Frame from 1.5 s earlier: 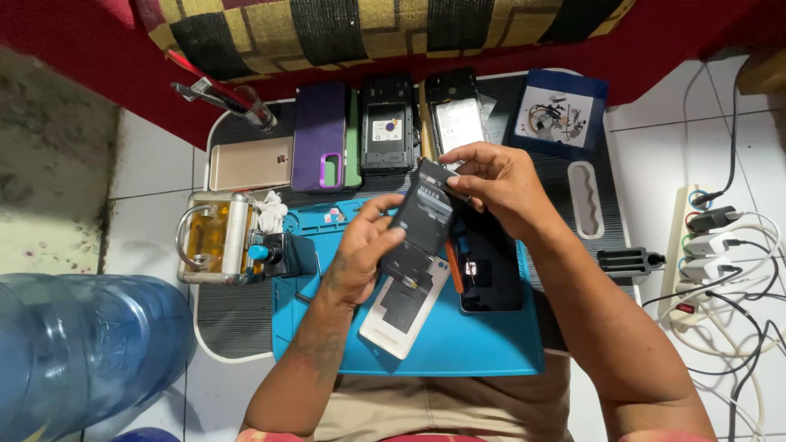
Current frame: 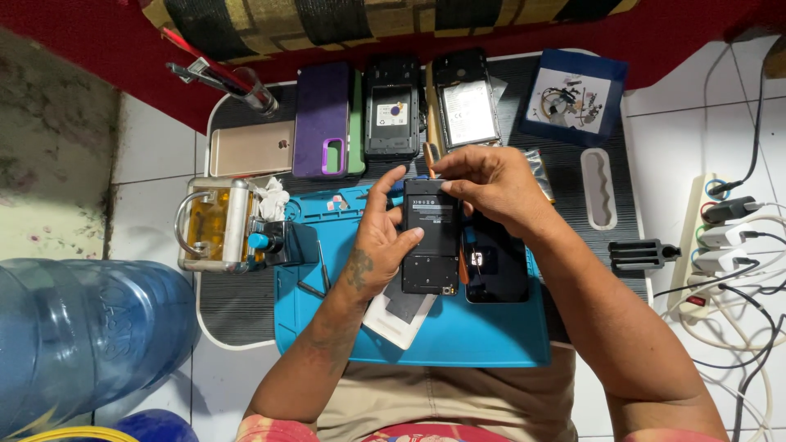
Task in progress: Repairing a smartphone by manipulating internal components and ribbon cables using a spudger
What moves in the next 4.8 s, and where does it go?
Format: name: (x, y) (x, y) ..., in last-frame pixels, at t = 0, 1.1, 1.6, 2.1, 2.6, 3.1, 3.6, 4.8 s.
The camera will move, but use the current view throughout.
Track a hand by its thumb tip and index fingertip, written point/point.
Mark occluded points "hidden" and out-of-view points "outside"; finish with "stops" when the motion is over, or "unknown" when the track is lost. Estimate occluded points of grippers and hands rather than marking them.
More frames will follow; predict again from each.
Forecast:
opened black smartphone with exposed battery: (430, 237) (416, 262) (414, 272) (410, 278) (415, 281) (406, 216) (392, 169) (379, 171)
light blue precision screwdriver: hidden (443, 186) (443, 186) (443, 186) (443, 186) hidden hidden (459, 180)
left hand: (422, 229)/(401, 168) (400, 204)/(398, 217) (410, 211)/(405, 224) (416, 213)/(402, 236) (422, 219)/(411, 241) (370, 179)/(404, 195) (378, 189)/(393, 184) (408, 208)/(376, 173)
right hand: (441, 188)/(434, 167) (432, 217)/(413, 181) (428, 223)/(417, 210) (427, 231)/(424, 227) (426, 229)/(431, 231) (448, 172)/(450, 174) (438, 181)/(449, 183) (464, 197)/(463, 166)

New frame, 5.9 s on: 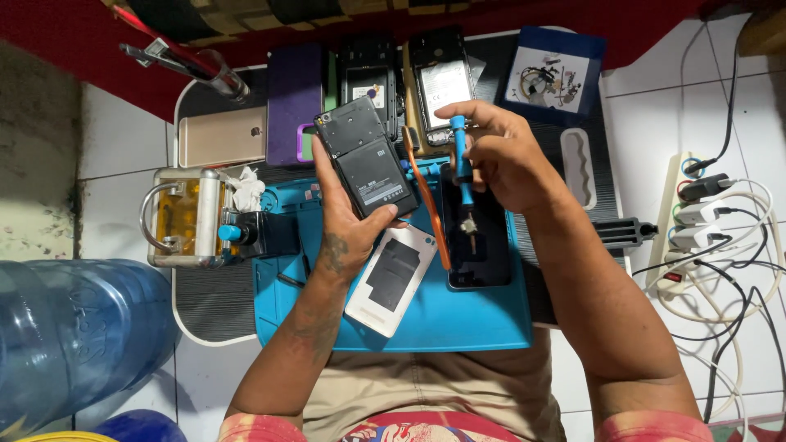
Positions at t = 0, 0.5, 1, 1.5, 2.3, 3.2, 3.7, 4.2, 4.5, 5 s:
opened black smartphone with exposed battery: (366, 161) (375, 163) (358, 164) (381, 172) (384, 173) (387, 174) (402, 184) (396, 181) (400, 184) (402, 184)
light blue precision screwdriver: (464, 176) (453, 155) (465, 145) (447, 160) (443, 165) stops
left hand: (395, 205)/(315, 134) (402, 208)/(397, 181) (382, 199)/(386, 185) (403, 205)/(409, 198) (405, 205)/(408, 205) (403, 201)/(402, 207) (412, 216)/(412, 223) (417, 224)/(412, 216) (421, 222)/(420, 220) (417, 218)/(416, 223)
right hand: (469, 153)/(443, 111) (460, 140)/(457, 94) (465, 121)/(488, 91) (445, 135)/(467, 103) (433, 151)/(459, 108) (435, 150)/(461, 106) (433, 158)/(445, 97) stops

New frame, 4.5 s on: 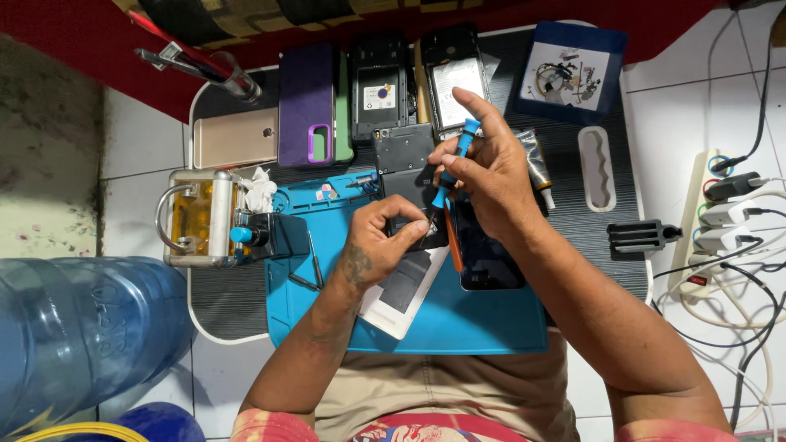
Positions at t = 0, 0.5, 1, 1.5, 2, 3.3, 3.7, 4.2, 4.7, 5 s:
opened black smartphone with exposed battery: (410, 184) (412, 184) (406, 179) (388, 173) (373, 171) stops
light blue precision screwdriver: (452, 169) (452, 169) (458, 164) (478, 160) (460, 191) (463, 187) (465, 186) (465, 186) (468, 185) (472, 183)
left hand: (431, 222)/(431, 221) (427, 218)/(426, 224) (419, 209)/(418, 217) (390, 189)/(395, 193) (379, 185)/(384, 186) stops
right hand: (444, 157)/(462, 92) (445, 157)/(462, 91) (454, 151)/(472, 89) (486, 151)/(549, 82) (462, 192)/(517, 138) (467, 188)/(515, 135) (467, 185)/(510, 138) (466, 184)/(509, 143) (472, 181)/(516, 139) (478, 181)/(525, 136)

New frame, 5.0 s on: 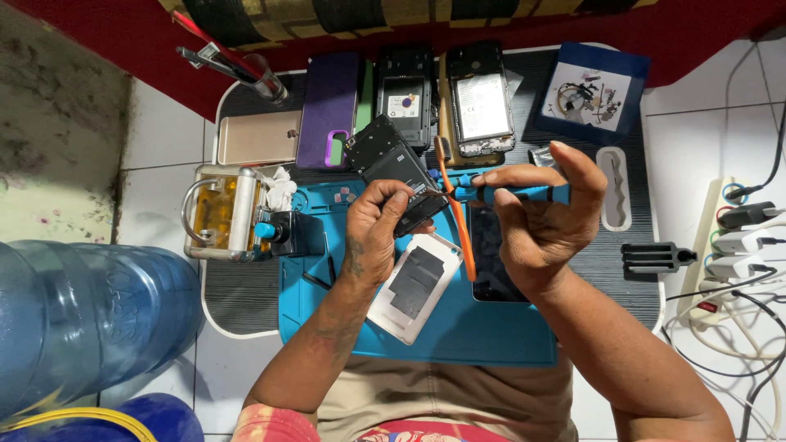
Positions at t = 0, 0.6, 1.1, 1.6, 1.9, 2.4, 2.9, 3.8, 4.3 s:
light blue precision screwdriver: (497, 194) (497, 209) (482, 218) (477, 221) (475, 222) (475, 222) (476, 223) (475, 224) (469, 215)
left hand: (404, 194)/(410, 194) (411, 202)/(382, 147) (416, 202)/(381, 145) (418, 206)/(385, 148) (418, 208)/(385, 148) (419, 208)/(382, 146) (420, 208)/(383, 145) stops
right hand: (502, 192)/(554, 152) (499, 209)/(537, 175) (475, 219)/(509, 186) (471, 223)/(492, 198) (467, 222)/(488, 199) (466, 221)/(479, 203) (464, 220)/(478, 208) (459, 222)/(469, 209) (450, 220)/(466, 178)

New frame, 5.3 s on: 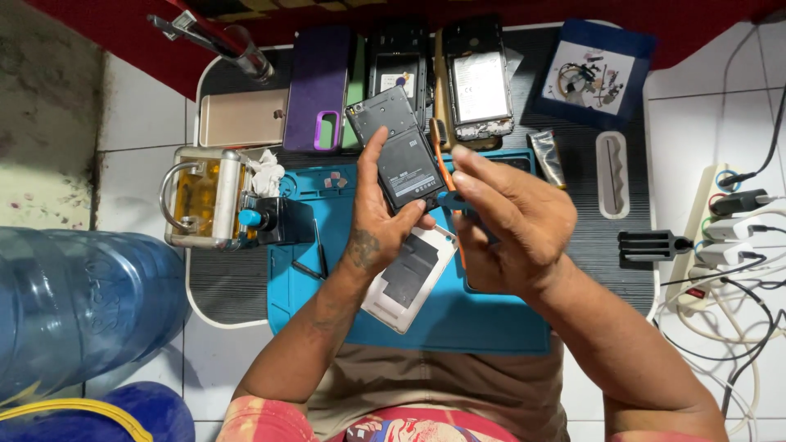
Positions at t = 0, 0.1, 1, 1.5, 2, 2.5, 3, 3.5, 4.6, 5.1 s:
opened black smartphone with exposed battery: (395, 151) (398, 152) (400, 154) (398, 153) (402, 154) (403, 155) (400, 153) (401, 154) (413, 164) (410, 164)
light blue precision screwdriver: (464, 205) (454, 201) (459, 203) (466, 198) (468, 195) (458, 201) (455, 202) (469, 196) (484, 151) (486, 150)
left hand: (419, 198)/(383, 122) (420, 199)/(380, 123) (421, 202)/(380, 125) (422, 202)/(381, 125) (423, 201)/(385, 122) (422, 201)/(385, 127) (421, 197)/(378, 125) (424, 198)/(379, 122) (433, 203)/(437, 191) (428, 200)/(429, 193)
right hand: (457, 216)/(446, 185) (461, 201)/(442, 193) (459, 205)/(453, 187) (452, 200)/(452, 170) (456, 194)/(453, 163) (454, 198)/(443, 180) (458, 200)/(442, 186) (459, 195)/(451, 167) (491, 127)/(517, 85) (494, 125)/(526, 79)

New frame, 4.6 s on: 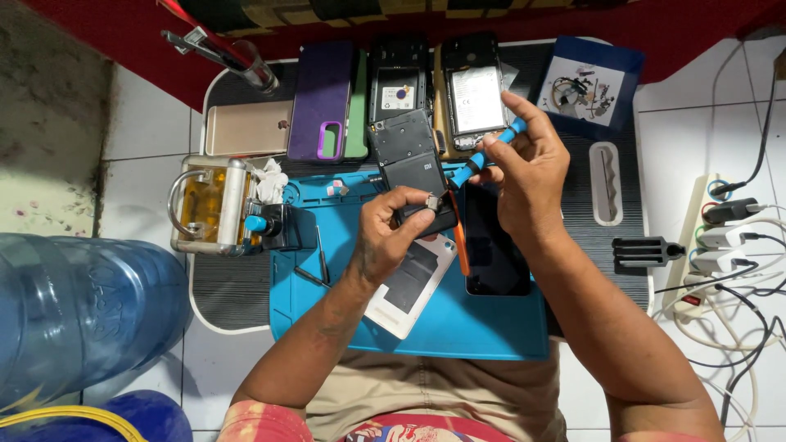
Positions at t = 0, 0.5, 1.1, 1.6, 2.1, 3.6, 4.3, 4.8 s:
light blue precision screwdriver: (480, 160) (482, 159) (487, 160) (485, 160) (481, 162) (504, 159) (498, 177) (499, 175)
left hand: (431, 210)/(434, 198) (426, 206)/(427, 200) (440, 211)/(428, 189) (429, 200)/(430, 191) (423, 203)/(428, 206) (417, 195)/(420, 191) (412, 188)/(418, 191) (413, 190)/(421, 191)
right hand: (487, 136)/(511, 97) (489, 135)/(519, 91) (492, 132)/(525, 98) (494, 134)/(522, 101) (492, 139)/(518, 105) (531, 138)/(570, 112) (501, 170)/(544, 141) (500, 170)/(541, 144)

